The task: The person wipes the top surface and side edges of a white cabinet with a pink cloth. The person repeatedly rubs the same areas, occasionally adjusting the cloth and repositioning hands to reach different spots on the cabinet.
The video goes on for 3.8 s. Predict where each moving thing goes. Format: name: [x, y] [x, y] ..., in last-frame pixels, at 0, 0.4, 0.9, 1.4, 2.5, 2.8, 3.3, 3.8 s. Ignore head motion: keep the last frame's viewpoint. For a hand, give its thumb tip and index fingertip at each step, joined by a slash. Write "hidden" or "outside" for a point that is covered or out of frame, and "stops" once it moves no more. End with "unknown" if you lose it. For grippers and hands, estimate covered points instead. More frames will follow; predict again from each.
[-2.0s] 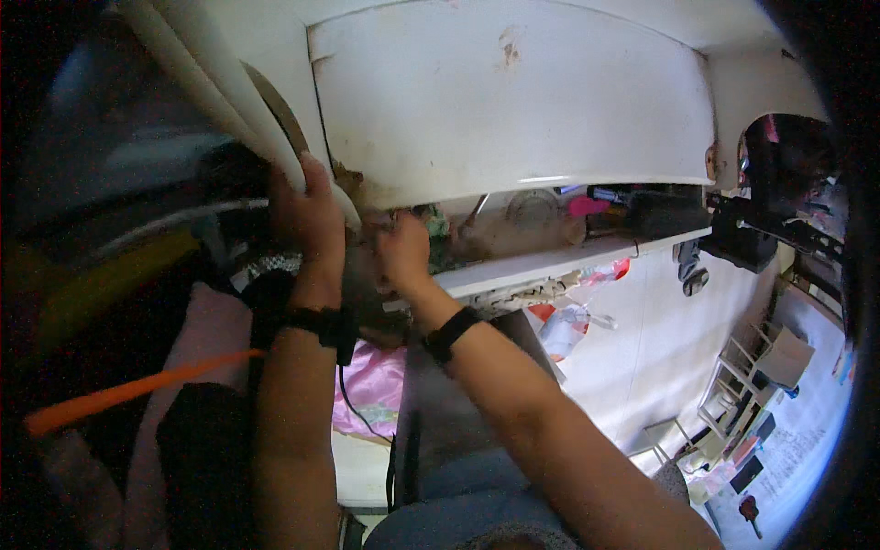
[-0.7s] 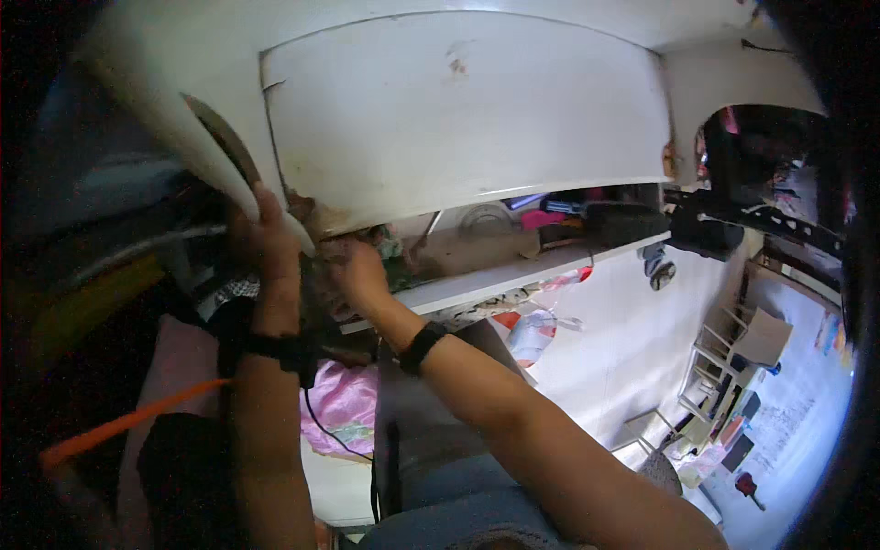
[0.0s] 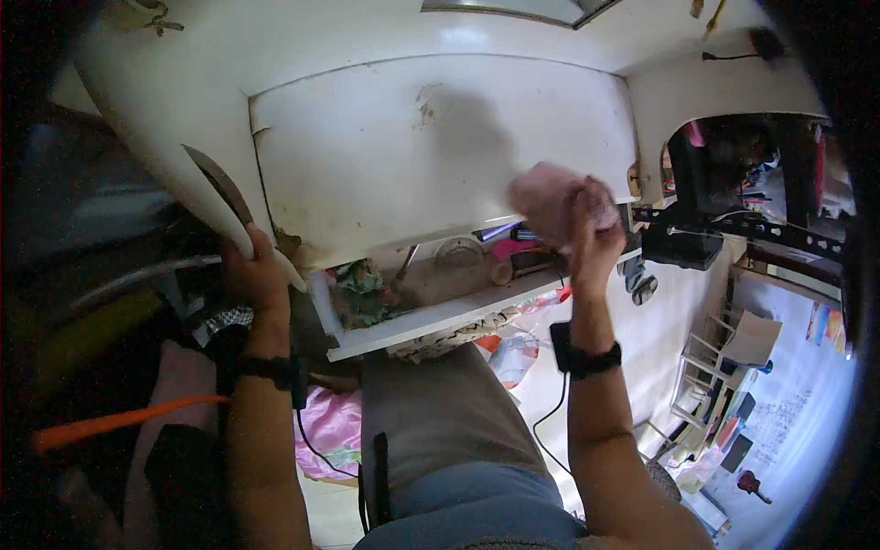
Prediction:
pink cloth: [557, 203] [373, 203] [556, 162] [315, 151] [355, 233] [416, 237] [331, 236] [326, 256]
left hand: [249, 229]/[240, 233] [248, 231]/[236, 227] [243, 232]/[235, 239] [250, 235]/[238, 236] [242, 232]/[233, 236] [256, 226]/[243, 228] [217, 281]/[190, 282] [294, 286]/[288, 283]
right hand: [565, 202]/[576, 183] [347, 241]/[359, 226] [543, 192]/[561, 163] [306, 190]/[309, 149] [356, 281]/[336, 256] [410, 274]/[403, 247] [341, 278]/[329, 247] [346, 293]/[326, 258]

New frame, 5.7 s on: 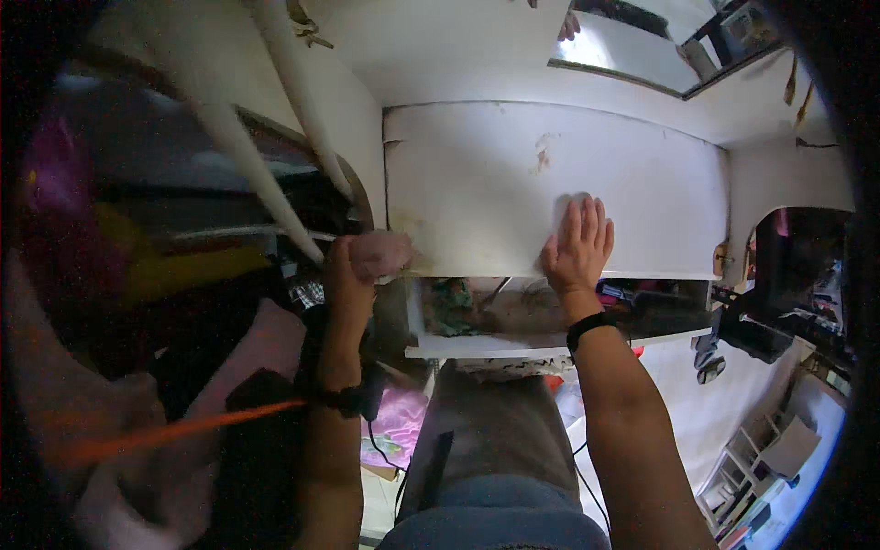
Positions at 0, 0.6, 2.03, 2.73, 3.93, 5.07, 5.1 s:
pink cloth: [380, 254] [347, 193] [381, 202] [365, 267] [364, 273] [369, 260] [368, 258]
left hand: [379, 267]/[357, 240] [341, 204]/[328, 191] [367, 210]/[351, 197] [371, 280]/[343, 256] [342, 270]/[354, 256] [371, 252]/[356, 246] [370, 248]/[355, 243]

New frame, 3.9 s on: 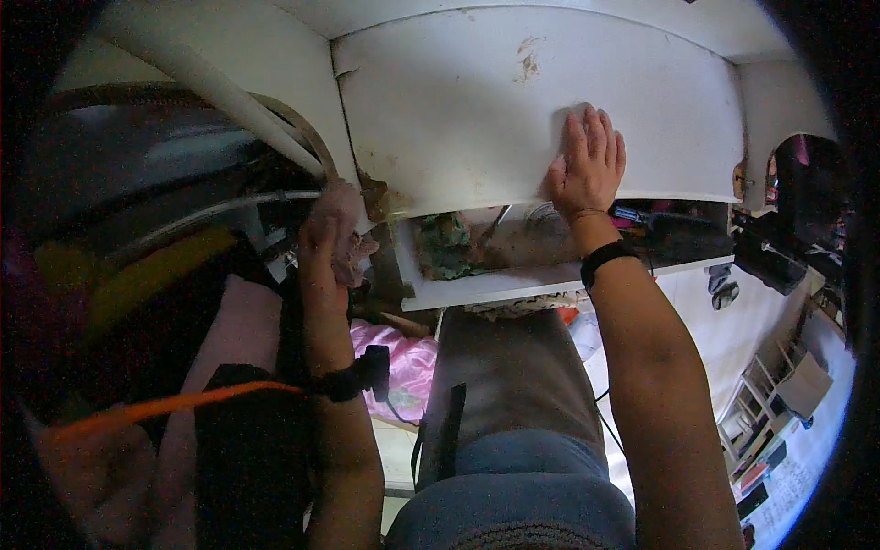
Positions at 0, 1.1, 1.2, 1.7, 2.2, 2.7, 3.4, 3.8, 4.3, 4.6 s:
pink cloth: [341, 227] [345, 211] [343, 209] [349, 239] [326, 185] [285, 122] [339, 215] [280, 122] [332, 191] [354, 242]
left hand: [315, 229]/[328, 210] [345, 201]/[328, 198] [343, 197]/[327, 195] [345, 223]/[332, 218] [329, 174]/[313, 173] [294, 116]/[266, 116] [334, 204]/[327, 203] [275, 114]/[265, 122] [331, 191]/[310, 186] [355, 237]/[333, 224]

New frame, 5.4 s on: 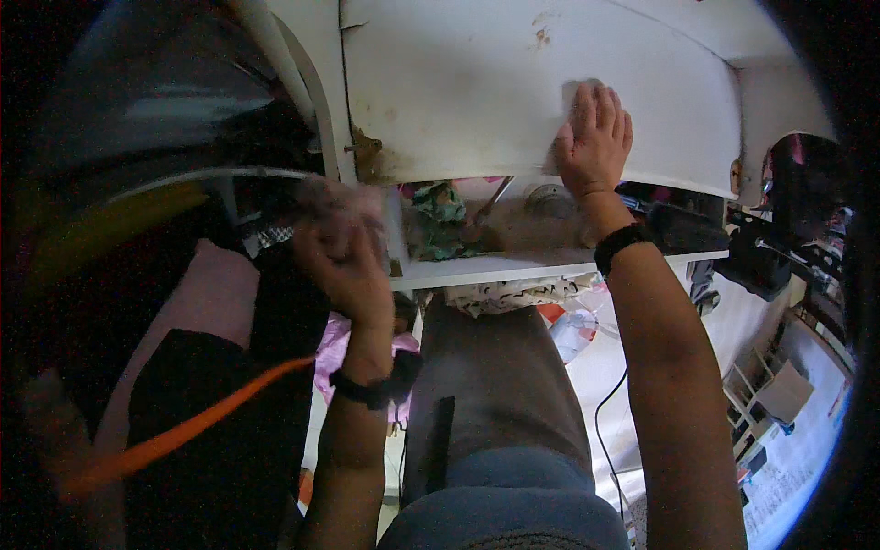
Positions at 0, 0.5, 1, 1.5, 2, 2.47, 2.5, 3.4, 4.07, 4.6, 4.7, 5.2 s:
pink cloth: [341, 213] [489, 196] [443, 157] [440, 158] [447, 139] [434, 137] [425, 140] [435, 129] [418, 126] [428, 119] [413, 122] [408, 121]
left hand: [350, 215]/[321, 208] [440, 204]/[440, 175] [350, 116]/[315, 104] [344, 115]/[315, 102] [339, 116]/[320, 104] [339, 123]/[315, 110] [339, 122]/[314, 108] [341, 124]/[318, 109] [340, 126]/[314, 112] [328, 125]/[307, 111] stops
right hand: [565, 124]/[580, 86] [492, 181]/[499, 152] [412, 199]/[397, 175] [425, 202]/[406, 174] [411, 193]/[403, 165] [404, 193]/[389, 166] [399, 197]/[382, 171] [427, 204]/[406, 174] [381, 186]/[374, 173] [400, 181]/[393, 169] [381, 183]/[372, 170] [376, 186]/[370, 174]

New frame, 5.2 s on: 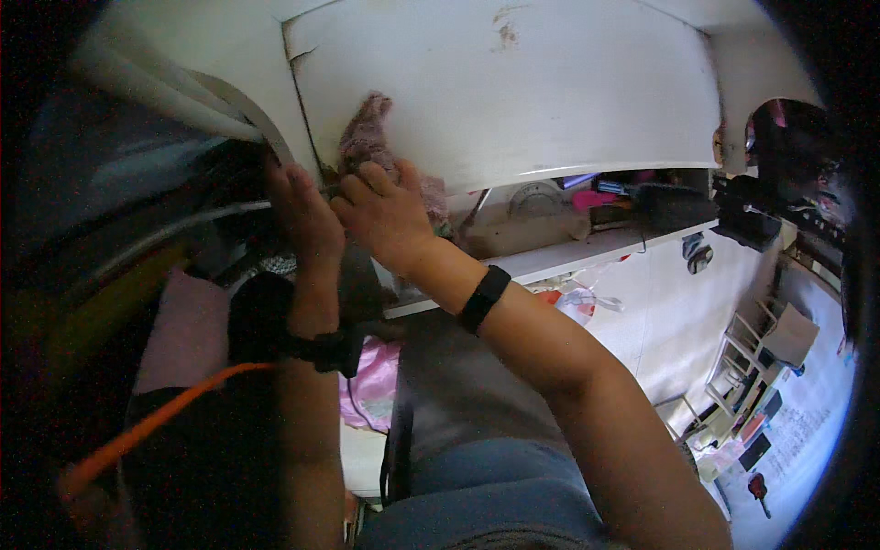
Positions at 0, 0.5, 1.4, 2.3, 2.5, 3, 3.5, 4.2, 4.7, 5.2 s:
pink cloth: [374, 144] [568, 113] [567, 66] [690, 68] [697, 123] [746, 79] [738, 101] [709, 129] [704, 172] [721, 178]
left hand: [294, 167]/[273, 149] [297, 165]/[277, 153] [291, 169]/[245, 161] [276, 177]/[228, 172] [276, 172]/[233, 167] [257, 178]/[222, 179] [259, 176]/[228, 176] [270, 175]/[241, 172] [256, 178]/[230, 180] [407, 134]/[389, 90]
right hand: [353, 218]/[345, 207] [531, 173]/[533, 158] [557, 133]/[564, 94] [677, 61]/[687, 53] [692, 113]/[700, 105] [746, 68]/[777, 85] [732, 115]/[744, 98] [718, 119]/[720, 119] [705, 167]/[712, 154] [740, 162]/[752, 155]

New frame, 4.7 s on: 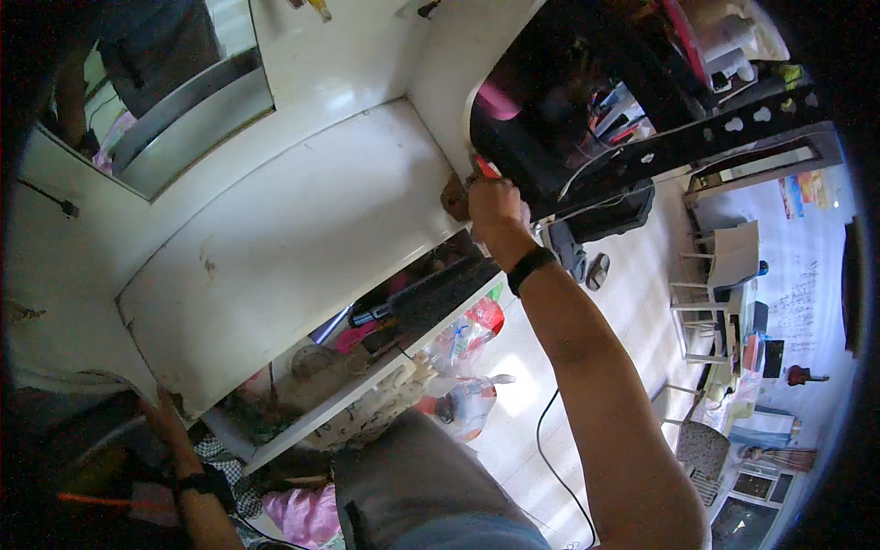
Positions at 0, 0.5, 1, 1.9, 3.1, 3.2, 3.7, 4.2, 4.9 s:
pink cloth: [481, 227] [482, 228] [470, 206] [451, 180] [448, 183] [458, 197] [446, 169] [452, 157] [457, 171]
left hand: [157, 389]/[144, 391] [209, 350]/[179, 331] [271, 262]/[245, 240] [273, 267]/[251, 243] [269, 267]/[250, 240] [269, 267]/[248, 239] [273, 267]/[251, 240] [271, 267]/[251, 240] [280, 268]/[255, 240]
right hand: [479, 222]/[481, 203] [497, 193]/[507, 175] [477, 210]/[477, 191] [464, 181]/[468, 159] [475, 193]/[478, 180] [484, 203]/[487, 193] [464, 165]/[473, 155] [465, 171]/[476, 170] [471, 180]/[484, 173]

